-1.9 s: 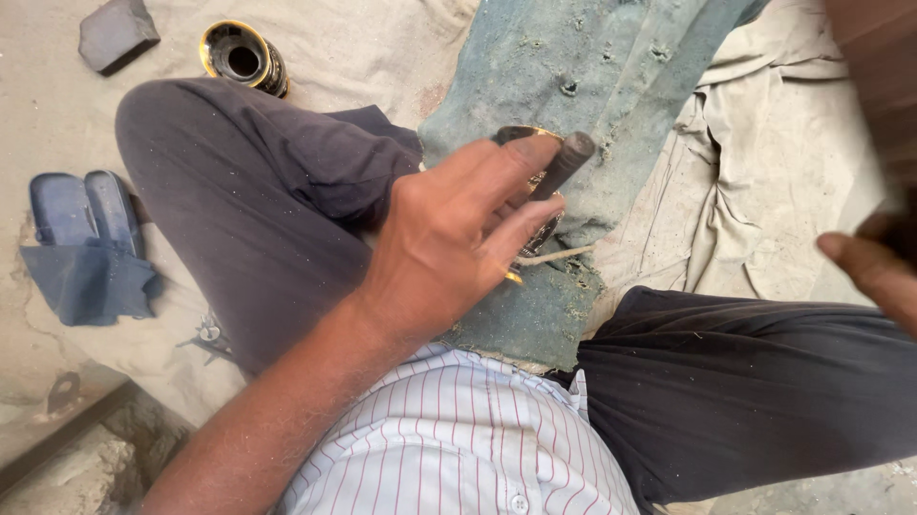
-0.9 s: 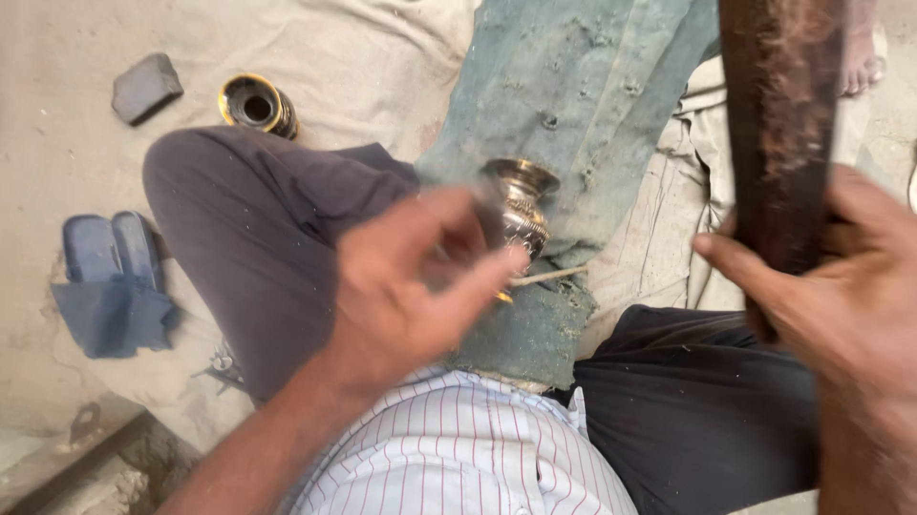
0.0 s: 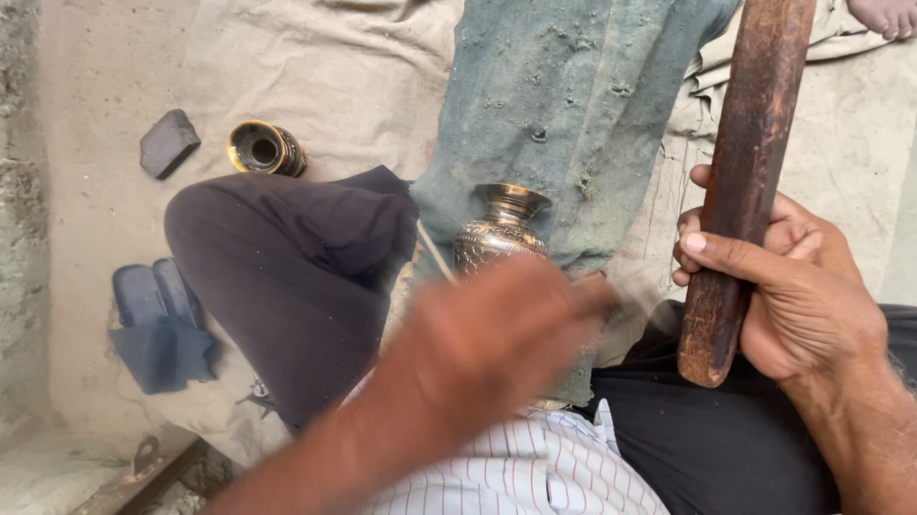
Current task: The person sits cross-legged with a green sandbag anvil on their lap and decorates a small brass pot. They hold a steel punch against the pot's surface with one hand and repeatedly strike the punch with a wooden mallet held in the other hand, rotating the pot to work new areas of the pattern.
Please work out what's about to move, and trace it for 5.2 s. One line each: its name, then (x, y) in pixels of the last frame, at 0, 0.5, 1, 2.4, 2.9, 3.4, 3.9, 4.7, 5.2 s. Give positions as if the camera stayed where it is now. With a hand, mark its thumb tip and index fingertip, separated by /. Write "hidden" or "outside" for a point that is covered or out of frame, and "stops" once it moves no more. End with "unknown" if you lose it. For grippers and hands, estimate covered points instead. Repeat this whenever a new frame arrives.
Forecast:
dark steel punch: (630, 298) (534, 195) (559, 208) (564, 207) (568, 211) (561, 209) (565, 215) (557, 223) (565, 242)
wooden mallet stick: (745, 172) (842, 216) (736, 162) (850, 167) (694, 183) (717, 148) (667, 154) (636, 184) (762, 238)
left hand: (624, 330)/(638, 278) (551, 237)/(535, 175) (558, 241)/(554, 179) (562, 243)/(559, 186) (562, 244)/(556, 189) (557, 248)/(553, 191) (560, 248)/(558, 191) (553, 253)/(554, 190) (553, 259)/(565, 214)
right hand: (695, 234)/(698, 177) (740, 313)/(751, 289) (797, 267)/(768, 185) (750, 268)/(762, 215) (752, 269)/(764, 214) (758, 263)/(771, 212) (749, 270)/(764, 211) (706, 275)/(722, 195) (776, 341)/(830, 266)

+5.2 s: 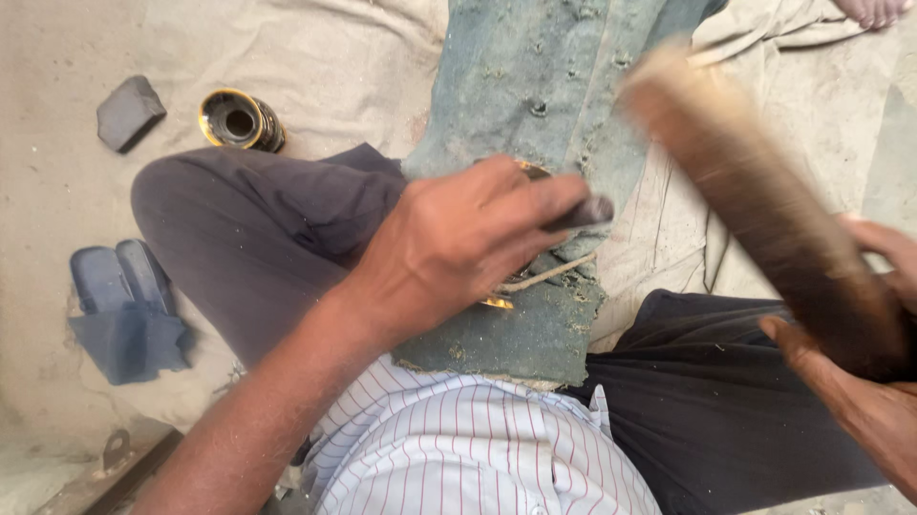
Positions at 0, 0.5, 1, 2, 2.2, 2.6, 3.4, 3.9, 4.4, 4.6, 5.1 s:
dark steel punch: (580, 215) (563, 179) (566, 181) (565, 177) (565, 176) (567, 175) (559, 189) (546, 166) (557, 157) (562, 163) (509, 113)
wooden mallet stick: (767, 215) (832, 370) (884, 168) (869, 241) (799, 111) (858, 244) (824, 197) (902, 238) (895, 321) (786, 143) (835, 121)
left hand: (565, 234)/(583, 184) (557, 227)/(566, 157) (560, 224)/(567, 153) (553, 218)/(563, 154) (551, 223)/(561, 156) (550, 219)/(564, 145) (547, 231)/(557, 165) (540, 211)/(550, 139) (551, 211)/(553, 135) (551, 212)/(559, 135) (523, 179)/(511, 89)
right hand: (779, 317)/(832, 242) (807, 318)/(829, 303) (776, 296)/(812, 287) (752, 253)/(769, 203) (733, 244)/(752, 187) (738, 252)/(755, 183) (781, 296)/(809, 259) (824, 261)/(858, 295) (819, 240)/(848, 243) (820, 246)/(844, 236) (778, 241)/(801, 195)

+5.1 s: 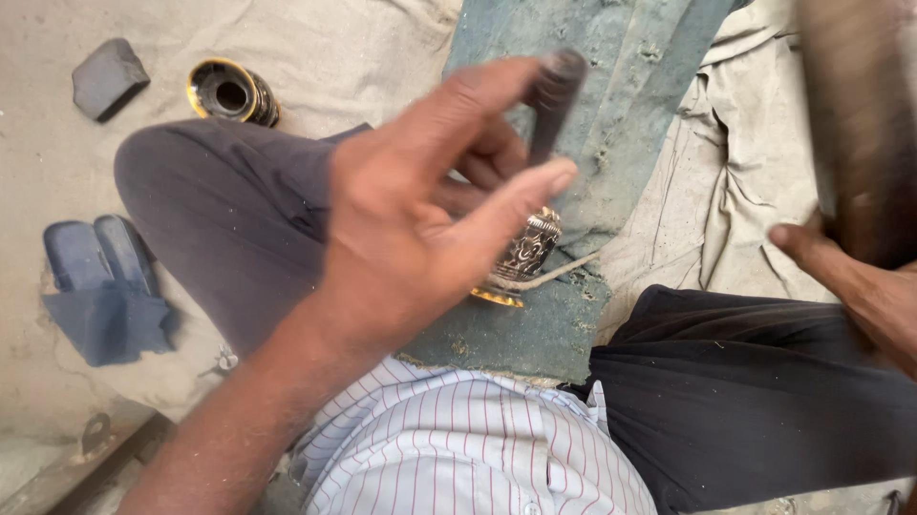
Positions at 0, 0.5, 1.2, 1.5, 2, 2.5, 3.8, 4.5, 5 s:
dark steel punch: (552, 107) (472, 211) (526, 139) (546, 147) (550, 153) (282, 185) (565, 140) (452, 132) (544, 159)
wooden mallet stick: (860, 129) (612, 206) (714, 149) (793, 65) (765, 127) (865, 87) outside (802, 136) (836, 156)
left hand: (559, 179)/(557, 81) (474, 249)/(472, 191) (525, 196)/(521, 121) (540, 197)/(541, 111) (547, 196)/(558, 112) (285, 204)/(268, 180) (581, 156)/(560, 148) (465, 188)/(468, 122) (542, 209)/(546, 130)
right hand: (791, 248)/(817, 202) (585, 291)/(579, 221) (653, 270)/(675, 193) (745, 208)/(775, 156) (797, 199)/(828, 151) (795, 152)/(796, 70) (873, 178)/(834, 49) (717, 231)/(746, 152) (761, 204)/(806, 90)

